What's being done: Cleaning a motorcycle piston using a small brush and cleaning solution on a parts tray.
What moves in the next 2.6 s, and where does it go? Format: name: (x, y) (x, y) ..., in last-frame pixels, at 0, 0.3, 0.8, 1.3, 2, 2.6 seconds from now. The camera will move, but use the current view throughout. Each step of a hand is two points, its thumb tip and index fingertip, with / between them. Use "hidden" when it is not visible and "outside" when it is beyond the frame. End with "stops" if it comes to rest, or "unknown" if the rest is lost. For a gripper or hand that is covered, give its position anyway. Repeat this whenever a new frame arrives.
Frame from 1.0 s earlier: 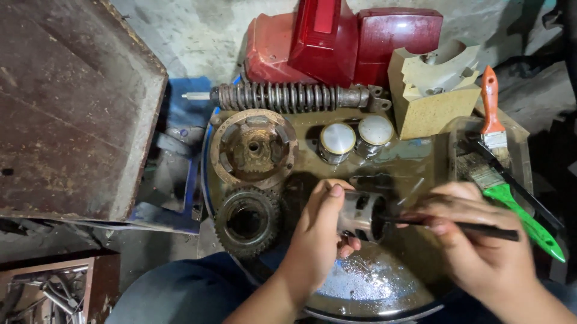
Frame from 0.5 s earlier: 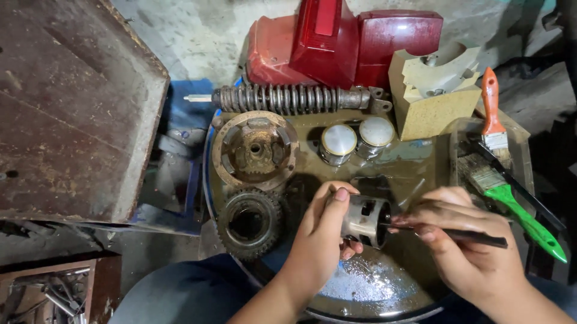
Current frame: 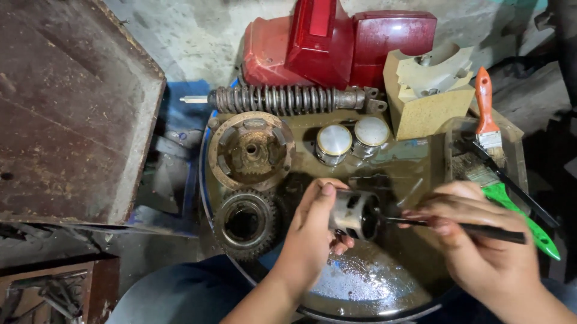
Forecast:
metal piston with side ports: (354, 214) (362, 221) (355, 215) (361, 217) (365, 223) (363, 225)
thin black brush: (453, 227) (441, 229) (457, 226) (457, 228) (459, 230) (439, 236)
left hand: (330, 187)/(348, 195) (339, 193)/(353, 200) (327, 187)/(346, 195) (337, 191)/(354, 195) (343, 193)/(359, 202) (343, 198)/(357, 206)
right hand: (438, 228)/(414, 215) (419, 227)/(400, 218) (440, 224)/(417, 215) (440, 227)/(417, 216) (439, 228)/(418, 218) (414, 232)/(395, 226)

